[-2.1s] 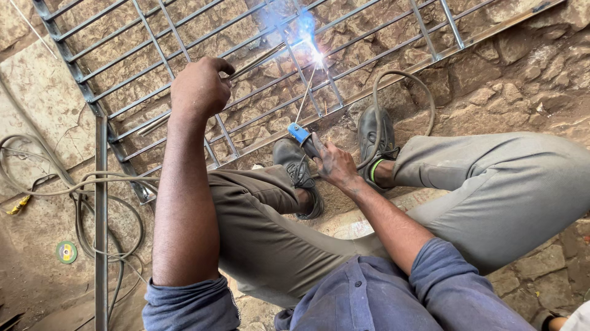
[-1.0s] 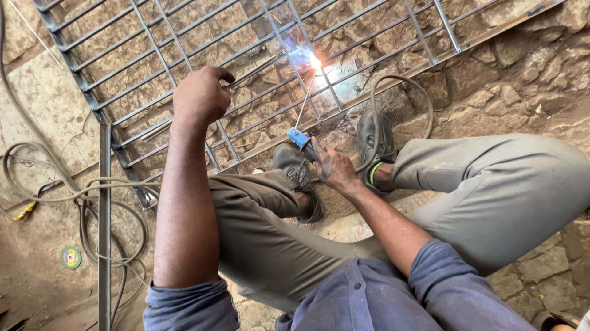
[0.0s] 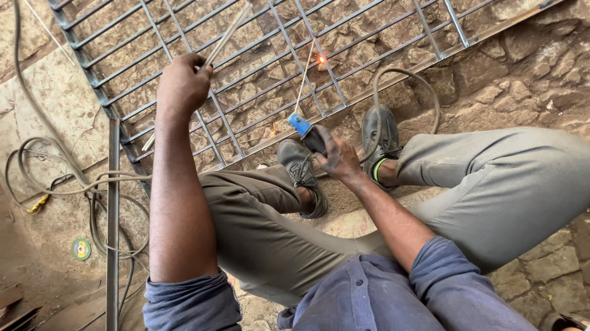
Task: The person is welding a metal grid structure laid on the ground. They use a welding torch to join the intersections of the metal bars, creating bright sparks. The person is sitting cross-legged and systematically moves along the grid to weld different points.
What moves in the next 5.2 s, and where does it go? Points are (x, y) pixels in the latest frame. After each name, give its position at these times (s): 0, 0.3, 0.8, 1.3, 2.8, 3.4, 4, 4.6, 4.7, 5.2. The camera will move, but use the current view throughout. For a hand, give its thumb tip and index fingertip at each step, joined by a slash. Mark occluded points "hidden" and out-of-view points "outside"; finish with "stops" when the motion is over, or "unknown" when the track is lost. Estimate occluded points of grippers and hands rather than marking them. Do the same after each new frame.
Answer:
black and blue welding electrode holder: (307, 132) (386, 41) hidden hidden hidden (295, 102) (266, 102) (268, 94) stops
bunch of thin welding rods: (198, 75) (161, 32) hidden hidden (265, 250) (236, 205) (196, 143) (164, 116) (164, 110) (160, 107)
left hand: (209, 67)/(205, 66) (168, 26)/(168, 38) (95, 121)/(100, 123) (144, 117)/(147, 117) (276, 240)/(258, 246) (166, 189)/(164, 195) (202, 139)/(201, 137) (163, 109)/(160, 107) (168, 105)/(164, 106) (166, 99)/(161, 102)
right hand: (319, 151)/(318, 127) (375, 74)/(384, 54) outside (376, 3)/outside (268, 57)/(267, 49) (294, 95)/(295, 97) (256, 110)/(262, 113) (253, 99)/(260, 94) (260, 102)/(267, 98) (256, 102)/(267, 94)

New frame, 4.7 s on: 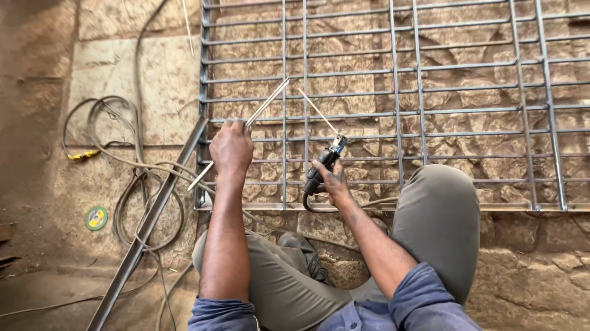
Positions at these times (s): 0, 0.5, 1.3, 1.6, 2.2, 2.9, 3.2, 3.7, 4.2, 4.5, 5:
right hand: (317, 166)/(322, 165) (313, 164)/(322, 161) (307, 163)/(319, 157) (305, 164)/(323, 156) (307, 165)/(320, 158) (307, 165)/(321, 156) (307, 164)/(321, 156) (307, 162)/(317, 155) (316, 164)/(325, 162) stops

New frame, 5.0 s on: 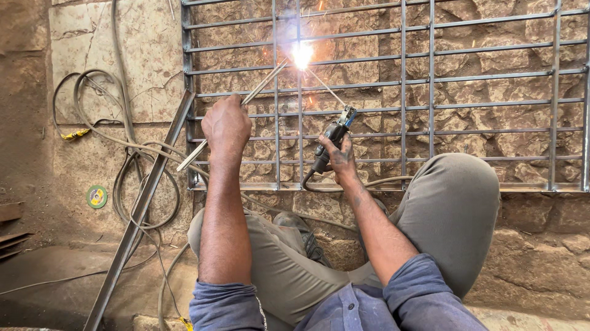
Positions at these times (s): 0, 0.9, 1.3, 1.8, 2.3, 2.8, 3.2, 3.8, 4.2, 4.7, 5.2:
black and blue welding electrode holder: (336, 134) (336, 133) (336, 133) (335, 134) (335, 135) (335, 135) (336, 135) (326, 181) (323, 176) (316, 167) (331, 154)
bunch of thin welding rods: (231, 116) (231, 116) (231, 115) (231, 115) (231, 114) (231, 115) (231, 115) (221, 126) stops
left hand: (242, 109)/(237, 107) (243, 109)/(239, 107) (245, 109)/(237, 108) (244, 111)/(237, 109) (241, 111)/(236, 105) (242, 110)/(236, 107) (241, 111)/(237, 109) (230, 119)/(231, 105) stops
right hand: (324, 138)/(331, 134) (325, 136)/(330, 133) (325, 138)/(331, 136) (324, 138)/(331, 134) (324, 138)/(330, 136) (325, 139)/(330, 136) (325, 138)/(330, 129) (313, 188)/(323, 178) (311, 184)/(334, 173) (306, 192)/(330, 160) (316, 161)/(323, 154)

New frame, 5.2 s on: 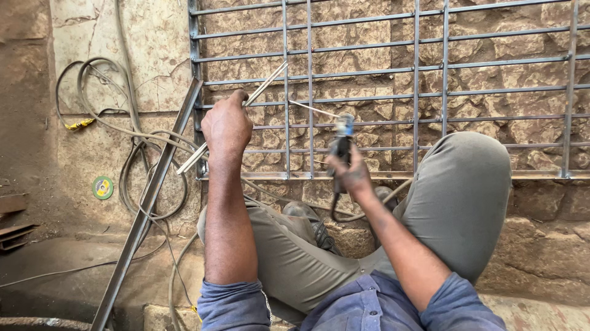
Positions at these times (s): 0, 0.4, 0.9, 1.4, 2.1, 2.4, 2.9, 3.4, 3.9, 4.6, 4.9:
black and blue welding electrode holder: (342, 149) (346, 150) (337, 163) (333, 165) (333, 166) (333, 166) (333, 166) (333, 167) (333, 167) (336, 167) (346, 173)
right hand: (327, 156)/(333, 148) (332, 156)/(339, 146) (322, 172)/(337, 156) (320, 176)/(344, 159) (320, 175)/(341, 158) (323, 178)/(338, 163) (321, 177)/(336, 162) (321, 176)/(347, 160) (321, 177)/(346, 161) (325, 174)/(338, 161) (334, 178)/(348, 168)

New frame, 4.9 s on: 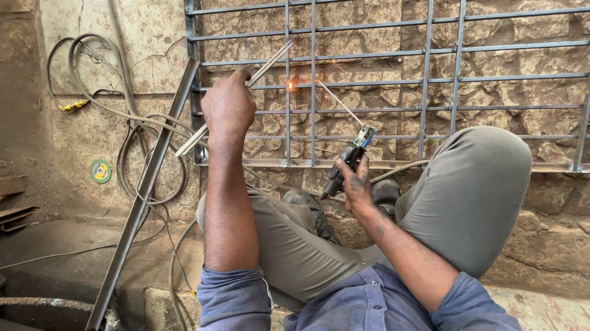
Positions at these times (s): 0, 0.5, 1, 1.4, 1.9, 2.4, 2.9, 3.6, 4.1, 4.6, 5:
black and blue welding electrode holder: (350, 157) (350, 155) (348, 155) (347, 152) (346, 153) (348, 135) (351, 120) (365, 100) (410, 56) (395, 68) (397, 70)
bunch of thin welding rods: (233, 98) (232, 97) (232, 96) (231, 93) (228, 95) (223, 82) (223, 73) (220, 72) (217, 74) (218, 74) (226, 72)
left hand: (242, 91)/(245, 78) (247, 88)/(245, 72) (241, 88)/(243, 69) (239, 86)/(241, 73) (239, 83)/(243, 71) (235, 78)/(236, 54) (234, 65)/(235, 46) (229, 61)/(233, 42) (227, 61)/(230, 49) (238, 63)/(235, 47) (246, 64)/(241, 45)
right hand: (338, 163)/(352, 152) (337, 159)/(345, 148) (338, 158)/(345, 149) (337, 157)/(344, 150) (336, 152)/(341, 147) (340, 133)/(345, 129) (341, 120)/(346, 113) (354, 107)/(365, 93) (422, 40)/(410, 42) (393, 62)/(388, 58) (397, 54)/(393, 54)

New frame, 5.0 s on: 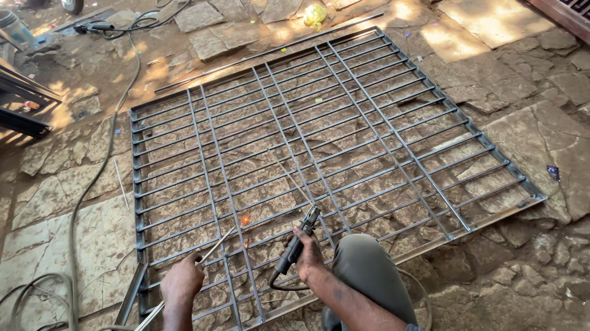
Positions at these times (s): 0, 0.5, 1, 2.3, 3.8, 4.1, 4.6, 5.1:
black and blue welding electrode holder: (301, 238) (298, 237) (298, 242) outside outside stops
bunch of thin welding rods: (187, 277) (187, 280) (189, 280) (177, 325) (180, 325) stops
left hand: (203, 266)/(199, 256) (204, 270)/(199, 260) (202, 273)/(200, 265) (182, 328)/(187, 312) (188, 317)/(190, 310) (187, 325)/(191, 312) stops
right hand: (294, 229)/(296, 231) (297, 228)/(294, 234) (295, 232)/(293, 236) outside outside outside outside outside

